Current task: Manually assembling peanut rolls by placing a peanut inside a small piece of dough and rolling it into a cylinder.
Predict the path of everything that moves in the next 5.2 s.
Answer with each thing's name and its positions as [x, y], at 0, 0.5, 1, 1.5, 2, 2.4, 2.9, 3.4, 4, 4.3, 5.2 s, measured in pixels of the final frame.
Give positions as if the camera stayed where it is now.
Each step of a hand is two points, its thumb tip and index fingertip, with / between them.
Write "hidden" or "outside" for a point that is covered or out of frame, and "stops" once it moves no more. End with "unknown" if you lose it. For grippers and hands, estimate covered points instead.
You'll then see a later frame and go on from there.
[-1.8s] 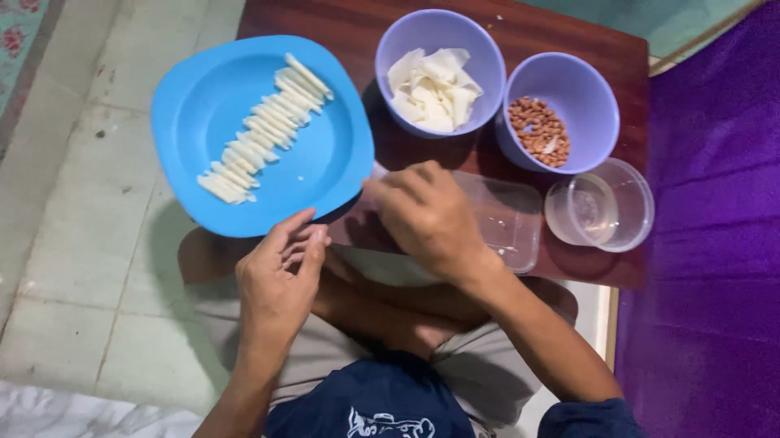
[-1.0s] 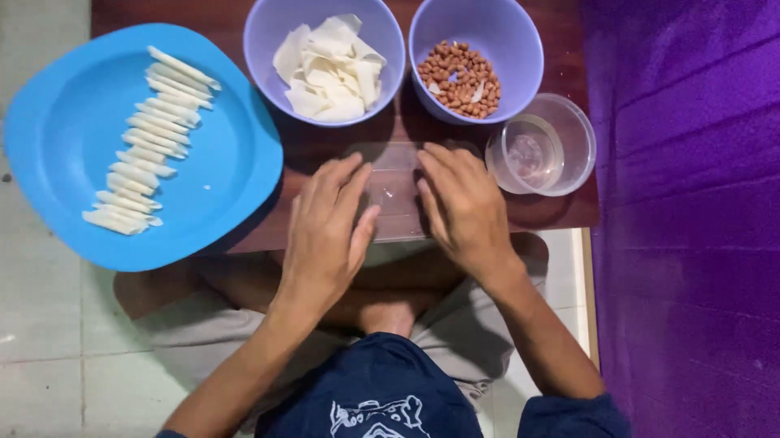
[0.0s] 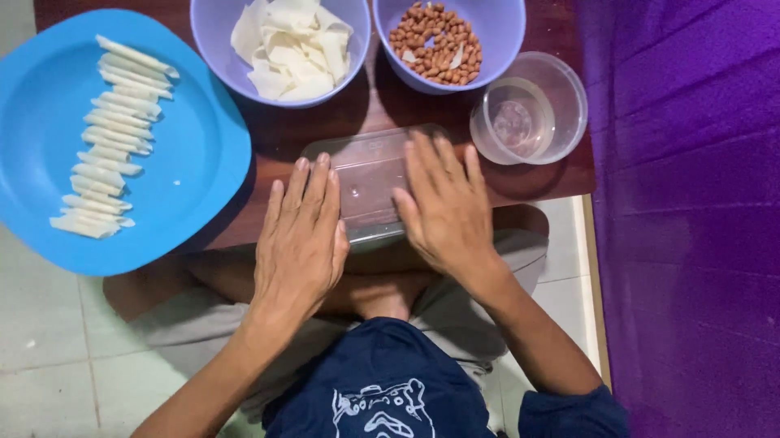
clear rectangular plastic lid: [378, 185] [388, 175] [389, 197] stops
left hand: [341, 220]/[334, 171] [366, 229]/[350, 178] [370, 226]/[352, 181] [369, 108]/[376, 73] [357, 70]/[372, 50] [408, 85]/[411, 92] [418, 76]/[423, 87] [419, 74]/[421, 81] [426, 76]/[427, 85] [427, 82]/[427, 92] [220, 47]/outside
right hand: [394, 191]/[407, 143] [416, 225]/[435, 183] [433, 219]/[429, 197] [453, 134]/[448, 112] [468, 106]/[453, 94] [478, 81]/[454, 43] [448, 65]/[438, 43] [458, 72]/[449, 63] [458, 68]/[464, 66] [459, 67]/[465, 68] [367, 60]/[349, 36]

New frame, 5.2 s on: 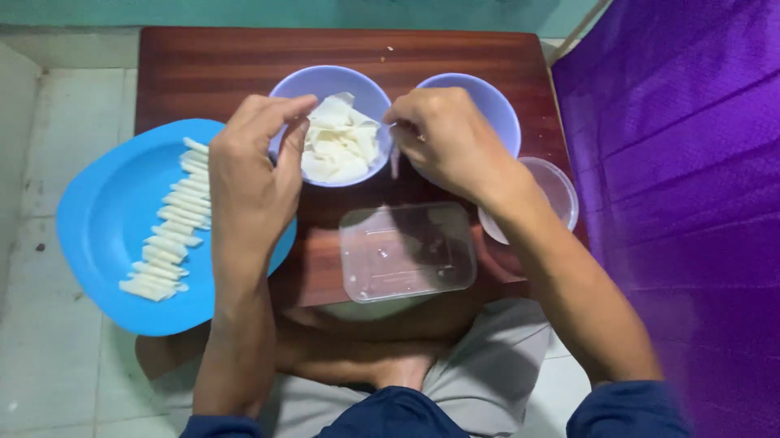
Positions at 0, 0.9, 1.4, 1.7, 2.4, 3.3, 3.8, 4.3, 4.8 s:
small white dough wrapper: [395, 161] [366, 196] [423, 241] [419, 235] [415, 241] [416, 243] [414, 237] [415, 235] [424, 229]
left hand: [305, 128]/[311, 97] [368, 219]/[367, 196] [418, 244]/[424, 244] [418, 230]/[417, 231] [414, 225]/[413, 228] [411, 232]/[415, 238] [406, 233]/[413, 232] [408, 237]/[413, 214] [415, 224]/[425, 215]
right hand: [403, 137]/[389, 121] [383, 200]/[379, 166] [430, 241]/[429, 218] [426, 234]/[429, 224] [422, 233]/[423, 227] [420, 232]/[421, 223] [419, 235]/[418, 216] [429, 233]/[424, 222] [436, 236]/[421, 237]

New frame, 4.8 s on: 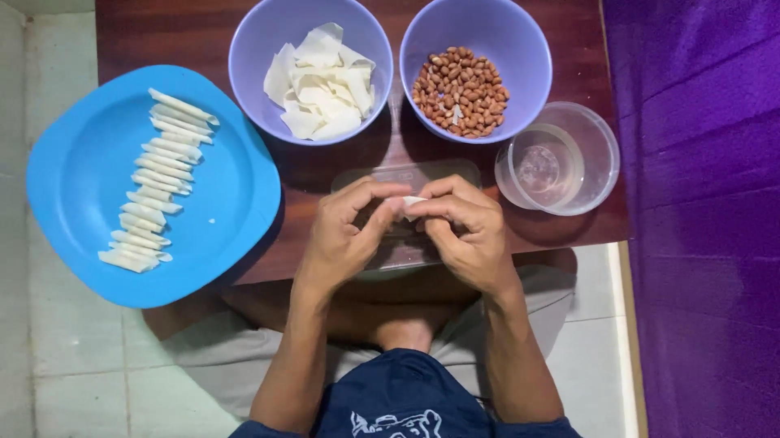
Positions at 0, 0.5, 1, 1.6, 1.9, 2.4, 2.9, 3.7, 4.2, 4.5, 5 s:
small white dough wrapper: [412, 206] [406, 204] [409, 202] [399, 203] [410, 206] [407, 211] [412, 205] [413, 208] [411, 209] [403, 212] [403, 220]
left hand: [400, 201]/[412, 189] [404, 194]/[415, 182] [400, 196]/[407, 179] [405, 206]/[407, 188] [404, 201]/[408, 194] [404, 202]/[405, 202] [404, 201]/[402, 204] [414, 225]/[407, 187] [402, 220]/[406, 210] [365, 227]/[373, 218] [390, 236]/[387, 233]
right hand: [427, 212]/[409, 215] [421, 201]/[417, 191] [422, 206]/[421, 183] [417, 204]/[418, 190] [415, 204]/[417, 180] [412, 202]/[409, 190] [423, 199]/[423, 186] [430, 194]/[430, 179] [420, 213]/[414, 201] [425, 225]/[414, 228] [414, 222]/[407, 218]

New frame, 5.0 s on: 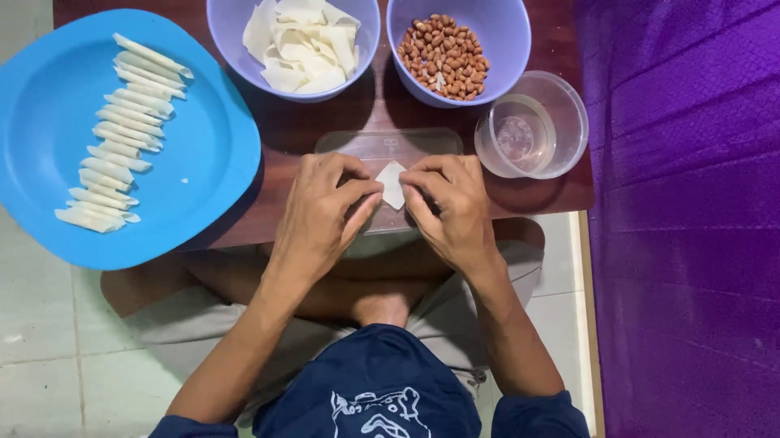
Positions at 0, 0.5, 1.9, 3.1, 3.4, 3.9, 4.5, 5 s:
left hand: [380, 195]/[377, 193] [377, 191]/[380, 179] [438, 103]/[443, 81] [439, 109]/[448, 84] [438, 112]/[445, 87] [433, 113]/[441, 90] [437, 106]/[442, 83] [397, 184]/[399, 175]
right hand: [404, 184]/[398, 179] [404, 188]/[401, 185] [505, 50]/[493, 35] [471, 87]/[473, 75] [460, 88]/[468, 76] [485, 72]/[470, 68] [493, 65]/[492, 46] [428, 209]/[422, 197]

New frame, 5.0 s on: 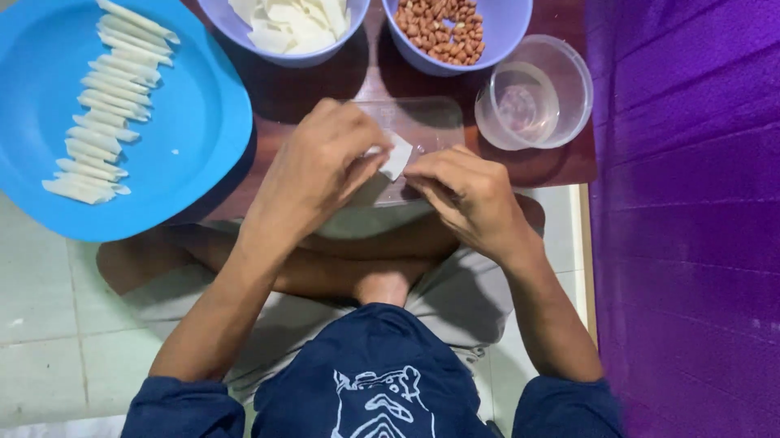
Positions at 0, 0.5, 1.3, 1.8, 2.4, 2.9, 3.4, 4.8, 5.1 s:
single peanut: [407, 176] [389, 176] hidden hidden hidden hidden hidden hidden hidden
left hand: [381, 159]/[384, 149] [382, 183]/[379, 172] [385, 178]/[382, 170] stops
right hand: [415, 185]/[409, 173] [399, 186]/[393, 173] [400, 188]/[396, 168] [400, 184]/[398, 170] [400, 186]/[398, 165] [399, 180]/[396, 170] [399, 178]/[397, 170] [397, 179]/[393, 165] [396, 178]/[394, 164]

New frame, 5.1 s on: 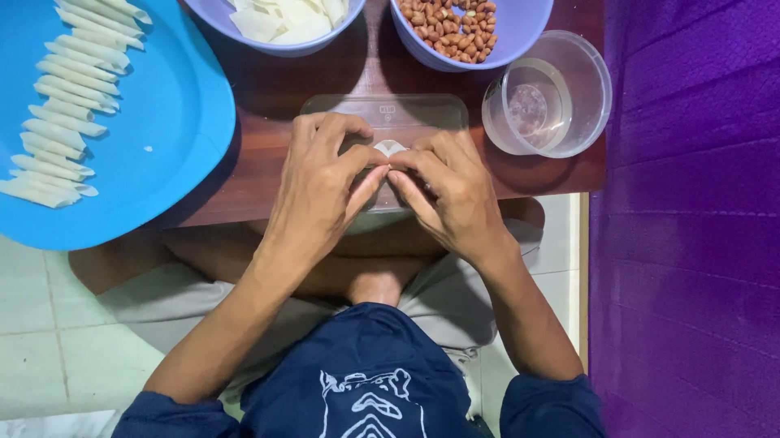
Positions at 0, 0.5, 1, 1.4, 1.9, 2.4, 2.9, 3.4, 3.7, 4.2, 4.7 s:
small white dough wrapper: [389, 151] [392, 153] [389, 153] [386, 156] [389, 155] [390, 154] [388, 152] [408, 197] [409, 199] [392, 174] [395, 180]
left hand: [383, 174]/[384, 163] [382, 173]/[383, 164] [382, 172]/[383, 163] [386, 175]/[384, 166] [385, 172]/[381, 163] [380, 167]/[383, 157] [380, 166]/[381, 154] [388, 202]/[402, 172] [397, 215]/[412, 189] [392, 180]/[396, 170] [407, 186]/[396, 178]
right hand: [394, 176]/[392, 160] [399, 177]/[395, 164] [398, 169]/[396, 160] [397, 174]/[398, 165] [391, 168]/[395, 158] [393, 166]/[394, 158] [390, 166]/[393, 154] [413, 204]/[406, 205] [414, 205]/[404, 213] [423, 172]/[399, 160] [413, 173]/[403, 168]

